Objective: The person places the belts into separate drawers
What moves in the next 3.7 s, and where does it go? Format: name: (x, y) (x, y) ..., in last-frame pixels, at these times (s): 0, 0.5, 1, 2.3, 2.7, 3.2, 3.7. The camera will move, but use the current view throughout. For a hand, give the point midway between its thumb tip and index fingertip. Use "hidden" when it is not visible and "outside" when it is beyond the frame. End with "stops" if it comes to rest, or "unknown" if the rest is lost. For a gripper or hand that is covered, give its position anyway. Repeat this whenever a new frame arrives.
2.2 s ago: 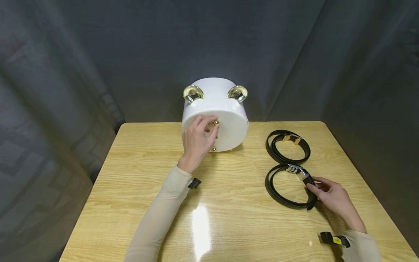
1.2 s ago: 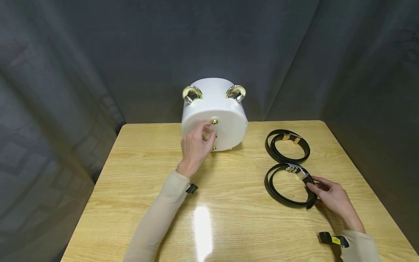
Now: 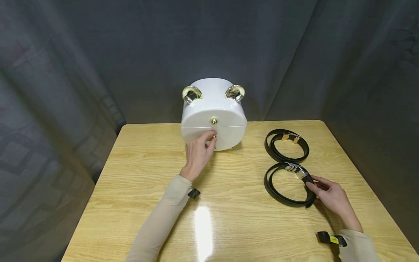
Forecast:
black belt with silver buckle: (290, 184) (290, 184) (290, 184) (292, 182) (294, 179) (292, 171) hidden
left hand: (218, 136) (218, 137) (219, 139) (219, 146) (219, 148) (219, 150) unknown
right hand: (315, 181) (315, 181) (315, 181) (317, 181) (320, 179) (317, 170) unknown

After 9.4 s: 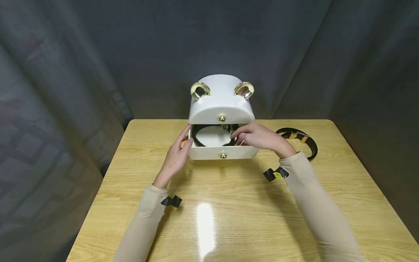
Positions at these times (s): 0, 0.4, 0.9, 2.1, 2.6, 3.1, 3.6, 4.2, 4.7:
left hand: (192, 130) (192, 130) (192, 130) (200, 144) (218, 156) (226, 159) stops
right hand: (238, 135) (236, 140) (237, 139) (254, 135) (265, 137) (268, 146) (267, 151) (270, 156) (269, 162)

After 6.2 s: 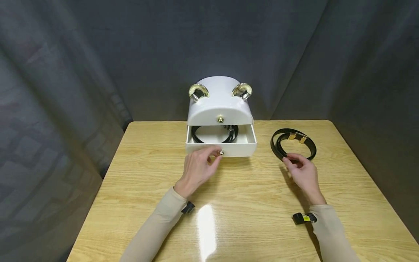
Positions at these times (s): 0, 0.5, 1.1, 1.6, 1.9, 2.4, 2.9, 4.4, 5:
white rectangular drawer with gold knob: (221, 146) (221, 145) (221, 144) (220, 143) (220, 142) (221, 141) (221, 140) (220, 135) (220, 134)
left hand: (223, 154) (223, 152) (222, 151) (222, 150) (223, 149) (222, 146) (222, 145) (222, 137) (222, 136)

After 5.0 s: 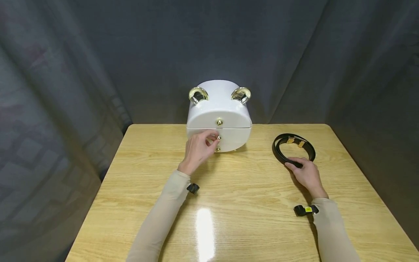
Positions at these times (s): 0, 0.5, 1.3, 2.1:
left hand: (221, 138) (221, 138) (220, 151) unknown

